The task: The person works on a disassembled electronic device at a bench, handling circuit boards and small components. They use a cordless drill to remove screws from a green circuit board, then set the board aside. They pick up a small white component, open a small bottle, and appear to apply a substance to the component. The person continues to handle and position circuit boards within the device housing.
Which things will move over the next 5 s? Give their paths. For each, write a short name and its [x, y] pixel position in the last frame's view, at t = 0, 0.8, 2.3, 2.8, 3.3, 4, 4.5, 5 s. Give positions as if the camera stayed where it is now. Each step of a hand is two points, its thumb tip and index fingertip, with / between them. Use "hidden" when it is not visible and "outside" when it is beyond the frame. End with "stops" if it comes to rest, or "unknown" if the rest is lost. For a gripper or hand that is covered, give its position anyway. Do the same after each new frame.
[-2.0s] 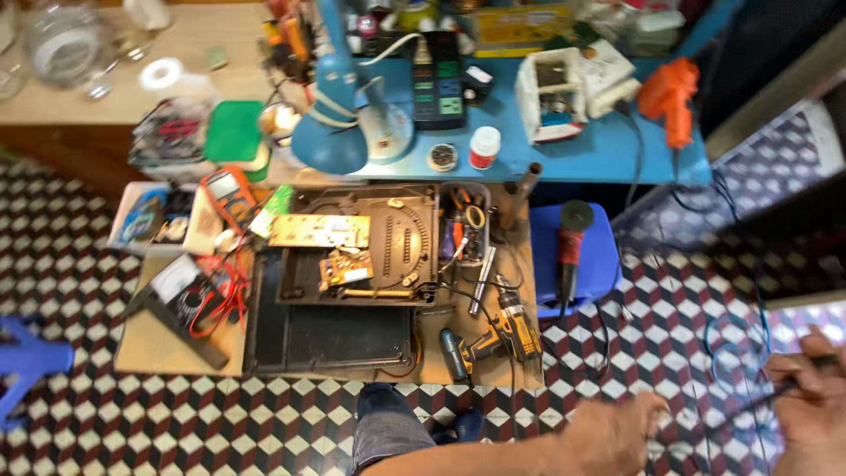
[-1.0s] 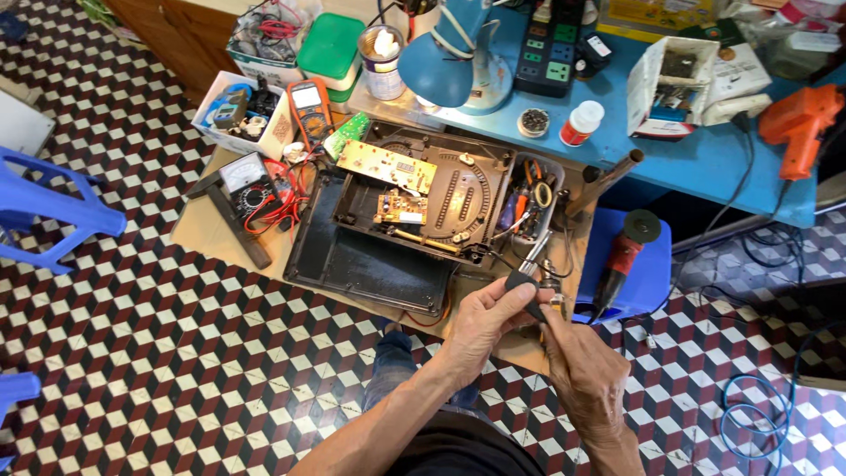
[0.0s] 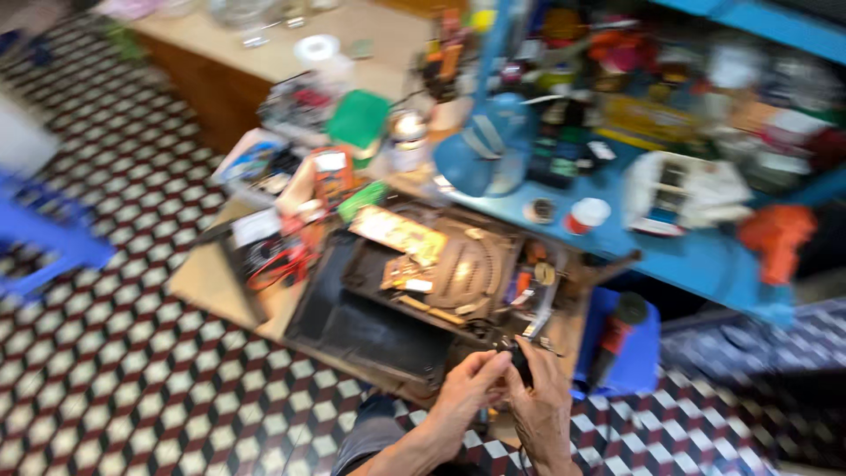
black power plug with cord: [517, 358] [755, 346] [566, 155] [570, 162] [572, 157] [552, 156] [533, 155] [533, 155]
left hand: [501, 361]/[507, 361] [501, 371]/[505, 382] [445, 321]/[448, 325] [487, 349]/[483, 354] [499, 329]/[495, 334] [467, 376]/[460, 381] [408, 389]/[395, 402] [376, 346]/[347, 370]
right hand: [510, 366]/[522, 337] [678, 337]/[700, 319] [603, 198]/[588, 186] [597, 199]/[588, 196] [593, 190]/[603, 197] [587, 354]/[591, 361] [445, 415]/[463, 398] [439, 430]/[478, 421]

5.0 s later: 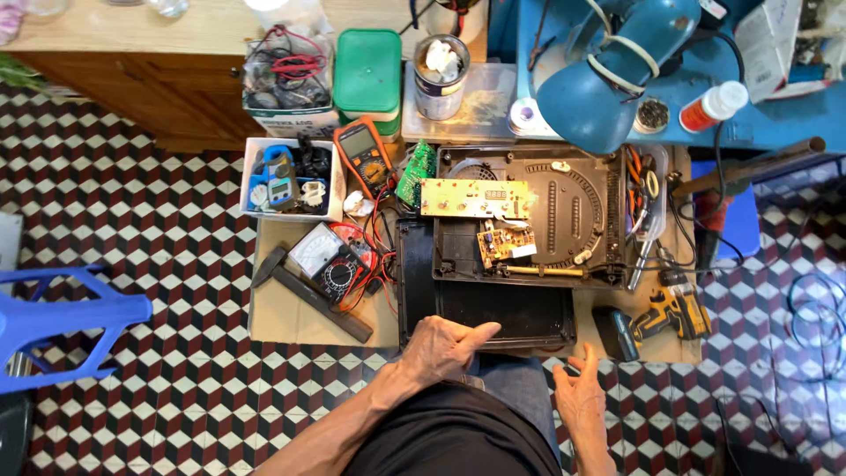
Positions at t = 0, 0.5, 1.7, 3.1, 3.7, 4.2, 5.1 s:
left hand: [490, 333]/[465, 362] [461, 309]/[438, 337] [428, 325]/[423, 295] [425, 332]/[424, 306] [419, 318]/[419, 309] [418, 319]/[416, 315] [418, 321]/[416, 317]
right hand: [557, 367]/[590, 344] [536, 370]/[560, 349] [530, 372]/[546, 353] [521, 373]/[523, 341] [515, 365]/[512, 351] [512, 360]/[508, 353] [514, 350]/[507, 363]

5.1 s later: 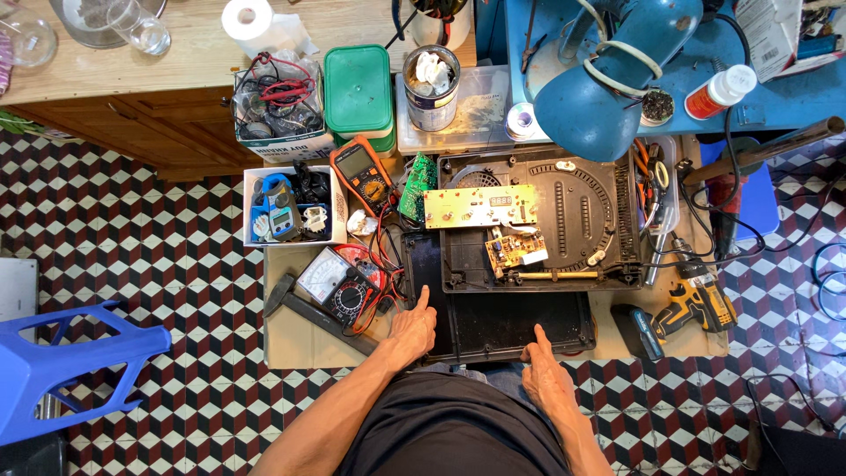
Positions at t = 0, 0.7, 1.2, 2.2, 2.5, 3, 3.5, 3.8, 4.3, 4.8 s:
left hand: [431, 329]/[428, 325] [432, 331]/[429, 327] [433, 335]/[432, 328] [425, 328]/[422, 314] [446, 334]/[445, 324] [462, 333]/[459, 320] [466, 340]/[462, 323] [467, 341]/[464, 327] [468, 340]/[466, 326] [479, 341]/[478, 331]
right hand: [532, 350]/[526, 364] [526, 352]/[522, 356] [532, 360]/[529, 344] [726, 247]/[719, 241] [738, 208]/[724, 229] [654, 304]/[654, 314] [558, 326]/[558, 321] [545, 336]/[543, 324] [579, 336]/[576, 336] [653, 326]/[664, 314]

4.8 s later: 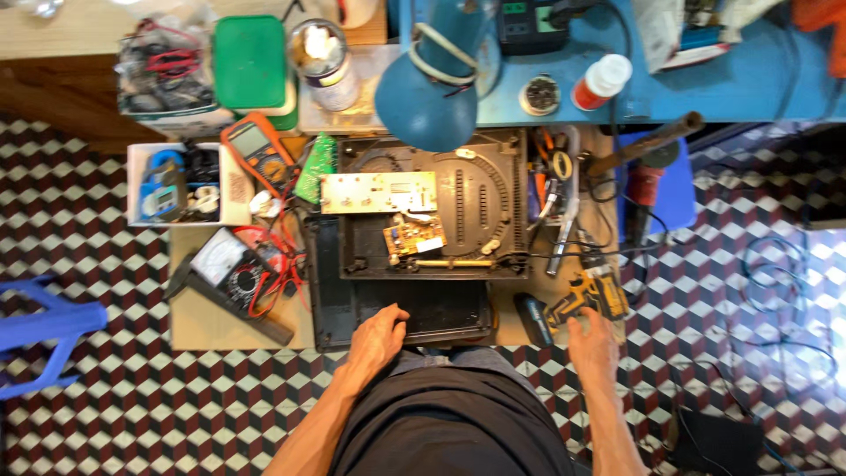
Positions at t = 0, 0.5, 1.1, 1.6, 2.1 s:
left hand: [401, 325]/[403, 315] [397, 328]/[388, 296] [401, 329]/[395, 303] stops

